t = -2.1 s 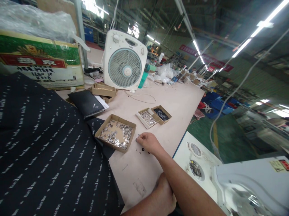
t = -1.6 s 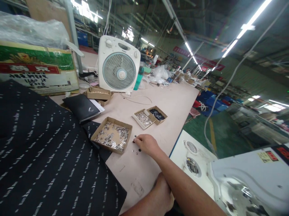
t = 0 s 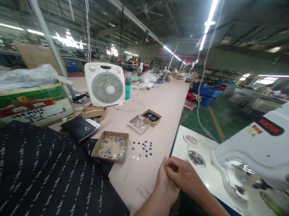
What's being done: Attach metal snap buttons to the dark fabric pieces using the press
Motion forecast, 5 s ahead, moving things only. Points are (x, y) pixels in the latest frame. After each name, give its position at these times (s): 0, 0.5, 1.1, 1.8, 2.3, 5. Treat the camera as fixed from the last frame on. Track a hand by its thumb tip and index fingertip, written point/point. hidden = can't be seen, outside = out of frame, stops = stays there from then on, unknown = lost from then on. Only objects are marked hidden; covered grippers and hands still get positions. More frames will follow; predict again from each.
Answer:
right hand: (169, 168)/(166, 171) (167, 164)/(164, 164) (142, 154)/(141, 159) (140, 157)/(138, 159) (140, 153)/(136, 153) (120, 141)/(117, 141)

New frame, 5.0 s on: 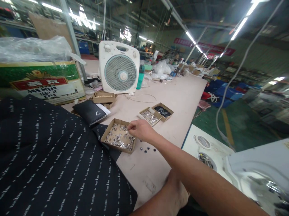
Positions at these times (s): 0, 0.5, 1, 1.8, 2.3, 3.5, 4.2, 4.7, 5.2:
black snap button cap: hidden hidden hidden (188, 188) (163, 162) (156, 158) stops
small silver snap rings: (128, 130) (152, 154) (152, 159) stops
right hand: (131, 131)/(128, 131) (156, 159)/(152, 158) (180, 155)/(176, 151) (196, 186)/(193, 188) (165, 164)/(161, 161) (161, 160)/(153, 160) (159, 158)/(155, 157) (159, 158)/(156, 159) (177, 162)/(174, 162)

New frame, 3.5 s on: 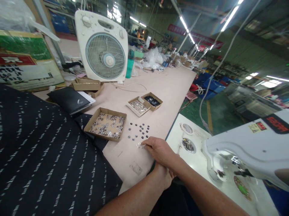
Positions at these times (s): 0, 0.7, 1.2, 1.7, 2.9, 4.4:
left hand: (164, 150)/(172, 152) (168, 147)/(173, 151) (165, 148)/(173, 151) (161, 142)/(173, 146) (169, 148)/(176, 154) (169, 149)/(176, 152)
right hand: (147, 146)/(140, 146) (146, 144)/(142, 143) (146, 144)/(143, 145) (161, 145)/(159, 146) (145, 146)/(141, 146) (144, 146)/(143, 148)

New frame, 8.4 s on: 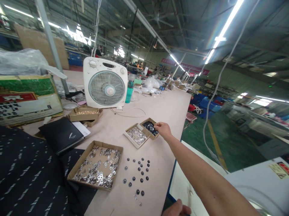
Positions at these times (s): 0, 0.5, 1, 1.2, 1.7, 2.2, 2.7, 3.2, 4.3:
black snap button cap: hidden hidden (156, 127) (165, 149) outside outside hidden hidden hidden
right hand: (154, 127)/(154, 126) (154, 128)/(153, 127) (157, 129)/(156, 127) (165, 147)/(163, 144) outside/(195, 208) (200, 215)/(195, 210) (157, 195)/(162, 205) (146, 212)/(143, 214) (150, 205)/(149, 208)

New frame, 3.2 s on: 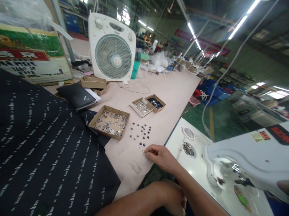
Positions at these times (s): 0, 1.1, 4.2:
left hand: (182, 215)/(180, 213) (182, 214)/(181, 214) (197, 184)/(190, 187)
right hand: (148, 153)/(145, 155) (151, 151)/(150, 153) (206, 193)/(197, 186)

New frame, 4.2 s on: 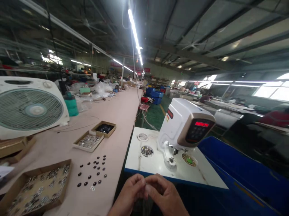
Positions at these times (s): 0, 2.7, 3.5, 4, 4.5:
left hand: (146, 180)/(146, 187) (144, 179)/(143, 179) (134, 169)/(139, 171) (128, 167)/(131, 167) (120, 167)/(130, 164)
right hand: (145, 185)/(143, 184) (111, 170)/(111, 173) (137, 172)/(135, 173) (124, 166)/(125, 169) (129, 175)/(125, 176)

